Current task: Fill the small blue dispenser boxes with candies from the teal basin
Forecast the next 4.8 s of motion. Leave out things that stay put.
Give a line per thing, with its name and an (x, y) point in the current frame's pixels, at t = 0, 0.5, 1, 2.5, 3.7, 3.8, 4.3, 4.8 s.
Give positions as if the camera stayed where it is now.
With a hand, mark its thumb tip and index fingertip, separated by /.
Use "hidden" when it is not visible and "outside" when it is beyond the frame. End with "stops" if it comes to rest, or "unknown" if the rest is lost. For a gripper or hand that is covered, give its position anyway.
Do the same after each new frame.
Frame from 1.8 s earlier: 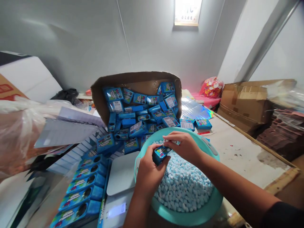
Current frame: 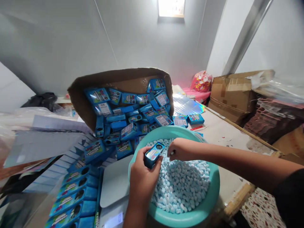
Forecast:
small blue dispenser box: (154, 155) (155, 156) (155, 156) (107, 173) (134, 143) (147, 142) (151, 145) (154, 146)
left hand: (161, 156)/(151, 148) (161, 157)/(155, 149) (162, 158)/(154, 149) (61, 196)/(51, 196) (141, 146)/(128, 137) (152, 143)/(141, 133) (155, 148)/(150, 139) (156, 151)/(152, 139)
right hand: (170, 159)/(168, 159) (166, 151)/(160, 150) (159, 145)/(153, 140) (178, 159)/(176, 161) (167, 174)/(163, 154) (164, 173)/(161, 157) (160, 146)/(158, 157) (173, 128)/(174, 130)

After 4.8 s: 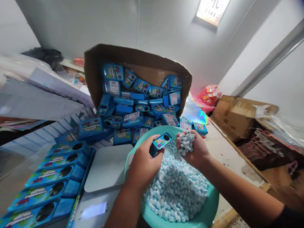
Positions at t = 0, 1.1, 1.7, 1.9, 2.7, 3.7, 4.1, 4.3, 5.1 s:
small blue dispenser box: (161, 144) (166, 152) (169, 151) (168, 151) (159, 146) (103, 152) (110, 166) stops
handful of blue and white candies: (186, 141) (182, 136) (180, 139) hidden hidden hidden hidden hidden hidden
left hand: (162, 149)/(160, 136) (168, 158)/(171, 142) (168, 157)/(171, 141) (167, 157)/(170, 142) (163, 149)/(160, 137) (103, 151)/(97, 141) (88, 168)/(104, 160) (78, 167)/(96, 164) (95, 166)/(104, 157)
right hand: (185, 131)/(186, 133) (187, 124)/(186, 128) (187, 126)/(178, 129) (186, 128)/(174, 127) (169, 137)/(166, 138) (152, 176)/(148, 163) (156, 169)/(148, 168) (156, 167)/(149, 167) (157, 157)/(151, 163)

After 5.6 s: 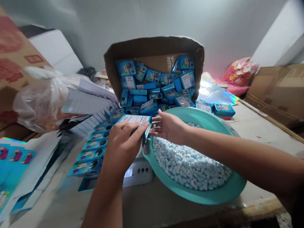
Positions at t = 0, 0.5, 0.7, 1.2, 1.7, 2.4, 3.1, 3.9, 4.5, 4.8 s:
small blue dispenser box: (135, 123) (138, 127) (133, 131) (127, 137) (127, 137) (128, 125) (142, 128) (130, 137) stops
left hand: (140, 134)/(147, 123) (140, 132)/(133, 119) (132, 135)/(126, 119) (116, 141)/(122, 121) (94, 132)/(102, 122) (127, 131)/(125, 119) (141, 137)/(151, 130) (126, 128)/(119, 118) (105, 123)/(102, 118) (107, 124)/(105, 118)
right hand: (157, 110)/(150, 118) (154, 124)/(162, 131) (156, 134)/(159, 130) (164, 143)/(161, 135) (170, 142)/(163, 142) (169, 144)/(162, 141) (165, 146)/(162, 141) (167, 146)/(164, 142) (173, 147)/(166, 143) (174, 145)/(167, 144)

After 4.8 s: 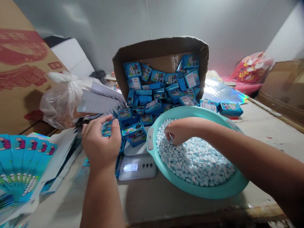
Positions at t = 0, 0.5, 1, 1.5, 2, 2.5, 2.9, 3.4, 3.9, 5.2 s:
small blue dispenser box: (135, 134) (136, 130) (146, 123) (146, 127) (143, 121) (132, 127) (135, 135) (135, 135) (135, 135) (147, 128)
left hand: (115, 121)/(114, 117) (135, 134)/(132, 125) (141, 131)/(150, 123) (140, 133)/(151, 124) (140, 131)/(151, 123) (136, 131)/(128, 121) (131, 127)/(120, 114) (115, 122)/(107, 112) (120, 122)/(115, 113) (143, 134)/(152, 124)
right hand: (177, 143)/(170, 141) (176, 144)/(170, 141) (176, 143)/(170, 142) (176, 143)/(169, 142) (176, 143)/(168, 141) (175, 143)/(168, 141) (174, 142)/(168, 140) (170, 146)/(165, 138) stops

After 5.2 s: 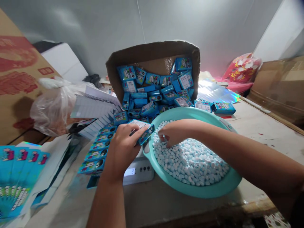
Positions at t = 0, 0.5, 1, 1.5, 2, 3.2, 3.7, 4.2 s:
small blue dispenser box: (142, 131) (130, 136) (131, 137) (131, 137) (134, 133) (93, 188) (103, 170) (92, 176)
left hand: (139, 137)/(148, 127) (132, 138)/(127, 126) (119, 126)/(120, 121) (112, 126)/(108, 117) (141, 128)/(133, 123) (104, 180)/(86, 185) (112, 161)/(97, 148) (135, 170)/(133, 161)
right hand: (169, 147)/(163, 142) (169, 147)/(163, 142) (169, 149)/(165, 142) (170, 148)/(170, 145) (170, 148)/(169, 144) (171, 146)/(169, 144) (170, 147)/(168, 144) (168, 143)/(171, 135)

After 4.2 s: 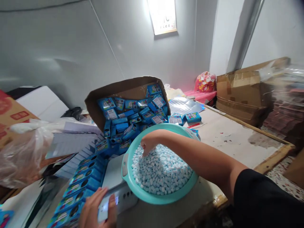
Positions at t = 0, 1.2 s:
small blue dispenser box: (69, 215) (76, 217)
left hand: (117, 198)/(113, 189) (98, 206)/(55, 221)
right hand: (146, 162)/(150, 153) (151, 167)/(149, 160)

